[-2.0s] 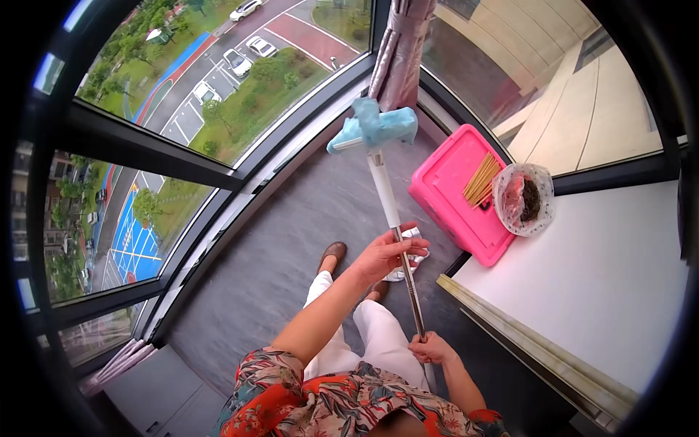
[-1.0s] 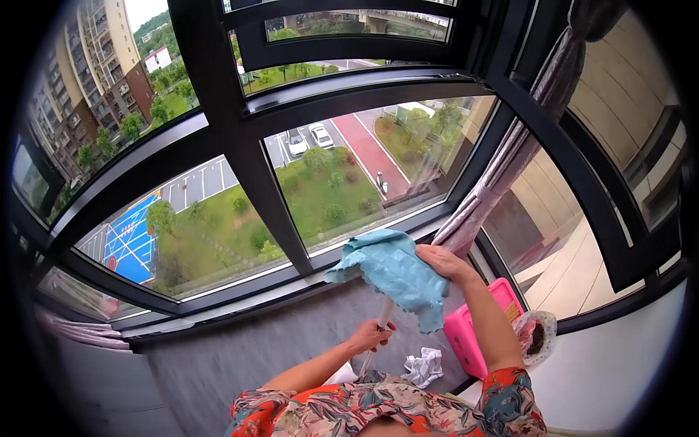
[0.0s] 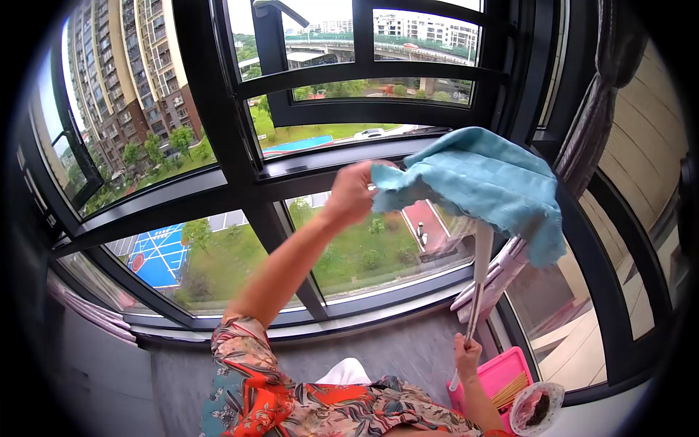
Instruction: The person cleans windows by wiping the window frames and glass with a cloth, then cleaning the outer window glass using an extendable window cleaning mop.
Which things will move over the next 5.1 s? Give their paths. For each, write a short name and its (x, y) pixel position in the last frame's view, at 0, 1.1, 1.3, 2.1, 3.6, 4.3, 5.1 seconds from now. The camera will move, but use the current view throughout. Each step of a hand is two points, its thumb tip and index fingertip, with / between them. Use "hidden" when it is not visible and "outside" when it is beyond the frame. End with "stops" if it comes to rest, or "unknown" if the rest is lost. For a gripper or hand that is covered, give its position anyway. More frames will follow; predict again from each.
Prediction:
extendable window mop with metal pole: (481, 273) (463, 241) (463, 258) (479, 238) (406, 106) (377, 84) (406, 120)
light blue cloth: (486, 186) (450, 178) (456, 190) (454, 172) (371, 39) (344, 17) (369, 60)
dark-framed casement window: (377, 38) (399, 50) (425, 45) (422, 46) (424, 46) (383, 52) (383, 52)
left hand: (387, 187)/(392, 170) (320, 58)/(304, 48) (328, 51)/(318, 39) (357, 22)/(355, 23) (344, 48)/(347, 36) (353, 19)/(355, 25) (383, 74)/(390, 79)
right hand: (457, 336)/(457, 350) (447, 308)/(446, 317) (446, 326)/(445, 332) (454, 328)/(453, 331) (434, 176)/(422, 190) (382, 125)/(376, 120) (444, 218)/(439, 196)

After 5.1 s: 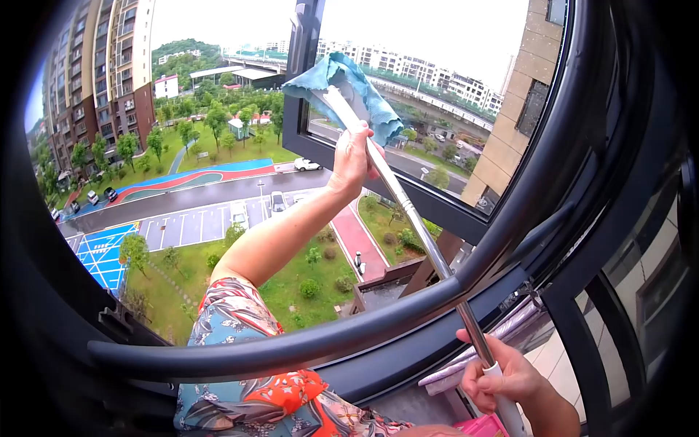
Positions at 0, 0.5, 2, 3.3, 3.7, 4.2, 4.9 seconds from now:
extendable window mop with metal pole: (404, 208) (404, 172) (437, 83) (422, 55) (412, 64) (429, 103) (418, 112)
light blue cloth: (347, 93) (335, 31) outside hidden hidden (349, 3) (431, 4)
left hand: (361, 120)/(368, 130) (350, 60)/(360, 70) (425, 31)/(402, 17) (416, 4)/outside (401, 26)/(365, 5) (444, 108)/(397, 70) (426, 145)/(413, 113)
right hand: (474, 381)/(457, 337) (465, 354)/(448, 309) (466, 269)/(471, 227) (452, 177)/(429, 174) (456, 185)/(432, 192) (494, 301)/(473, 302) (385, 268)/(384, 270)

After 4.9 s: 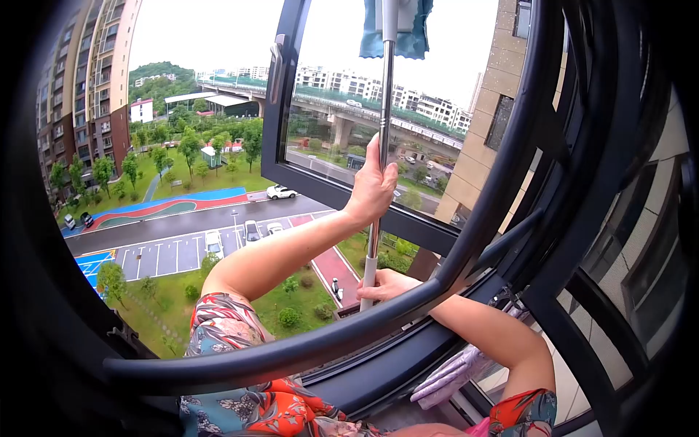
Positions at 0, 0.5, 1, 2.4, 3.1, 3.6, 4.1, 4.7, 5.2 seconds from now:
extendable window mop with metal pole: (384, 131) (424, 152) (429, 173) (431, 202) (263, 203) (334, 188) (435, 174) (289, 239) (265, 262)
light blue cloth: (395, 24) (479, 44) (461, 163) (446, 173) (284, 124) (392, 106) (463, 166) (429, 105) (379, 140)
left hand: (392, 163)/(380, 132) (412, 191)/(414, 175) (363, 273)/(367, 271) (424, 216)/(421, 197) (275, 142)/(267, 141) (375, 120)/(362, 121) (426, 193)/(416, 183) (411, 73)/(392, 72) (327, 164)/(319, 156)
right hand: (360, 287)/(360, 289) (375, 261)/(368, 254) (411, 235)/(418, 223) (426, 206)/(434, 203) (424, 214)/(420, 221) (424, 211)/(419, 222) (416, 227)/(416, 234) (407, 236)/(408, 243) (409, 238)/(410, 244)

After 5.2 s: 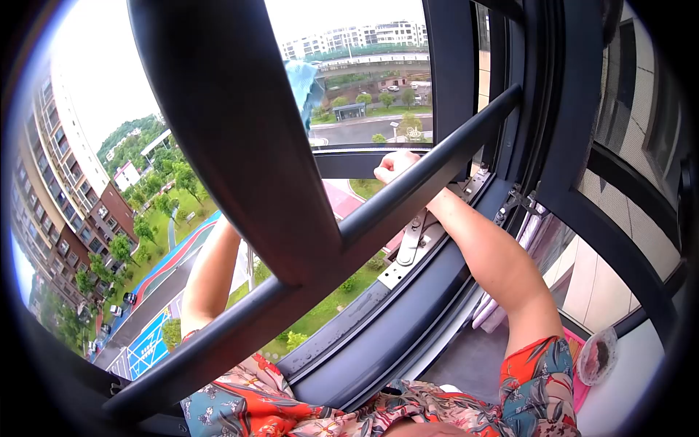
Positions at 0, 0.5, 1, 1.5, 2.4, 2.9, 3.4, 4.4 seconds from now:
extendable window mop with metal pole: (250, 262) (340, 92) (307, 99) (275, 108) (249, 5) (300, 35) outside hidden
light blue cloth: (303, 90) (377, 68) (343, 38) outside hidden hidden hidden hidden
left hand: (261, 142)/(253, 138) (346, 103)/(331, 92) (301, 0)/(287, 19) (246, 0)/(249, 19) (283, 120)/(308, 115) (305, 80)/(327, 106) (353, 141)/(357, 146) outside
right hand: (380, 175)/(385, 179) (359, 195)/(362, 195) (302, 228)/(298, 207) (313, 225)/(340, 230) (237, 41)/(255, 64) outside/(280, 5) (346, 95)/(347, 101) (424, 196)/(426, 193)

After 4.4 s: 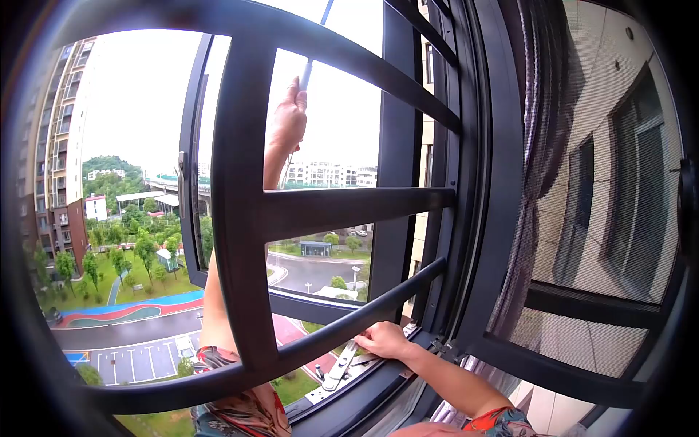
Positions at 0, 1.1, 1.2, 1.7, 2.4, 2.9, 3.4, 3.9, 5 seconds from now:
extendable window mop with metal pole: (315, 49) (293, 79) (304, 73) (319, 162) (318, 90) (348, 37) (346, 24) (359, 39) (388, 41)
light blue cloth: hidden hidden hidden (400, 55) (412, 1) outside hidden hidden hidden
left hand: (298, 108)/(294, 104) (276, 145)/(268, 125) (287, 129)/(280, 113) (266, 301)/(259, 280) (277, 173)/(280, 172) (301, 133)/(298, 110) (317, 95)/(313, 79) (345, 102)/(335, 88) (265, 142)/(283, 94)
right hand: (357, 339)/(360, 337) (358, 337)/(359, 335) (357, 337)/(359, 335) (357, 338)/(359, 336) (357, 338)/(359, 335) (356, 339)/(358, 336) (366, 335)/(363, 334) (353, 107)/(365, 108) (384, 83)/(382, 100)

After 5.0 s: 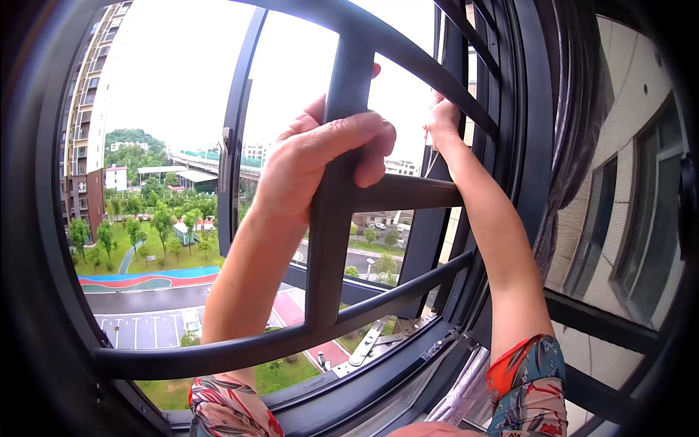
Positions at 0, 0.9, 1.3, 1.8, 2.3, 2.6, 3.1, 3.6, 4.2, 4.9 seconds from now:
extendable window mop with metal pole: (442, 44) (416, 10) outside outside outside outside outside outside (303, 23) outside
left hand: (373, 120)/(378, 83) (362, 129)/(374, 91) (362, 138)/(368, 84) (365, 136)/(373, 93) (364, 140)/(370, 91) (366, 142)/(371, 95) (371, 143)/(374, 109) (367, 141)/(371, 103) (365, 146)/(369, 91) (367, 143)/(371, 96)
right hand: (436, 82)/(432, 97) (405, 41)/(404, 59) (380, 26)/(380, 38) (354, 27)/(357, 39) (359, 21)/(363, 34) (376, 3)/(374, 17) outside/(340, 15) (318, 8)/(317, 22) (345, 72)/(354, 87) (323, 35)/(330, 54)

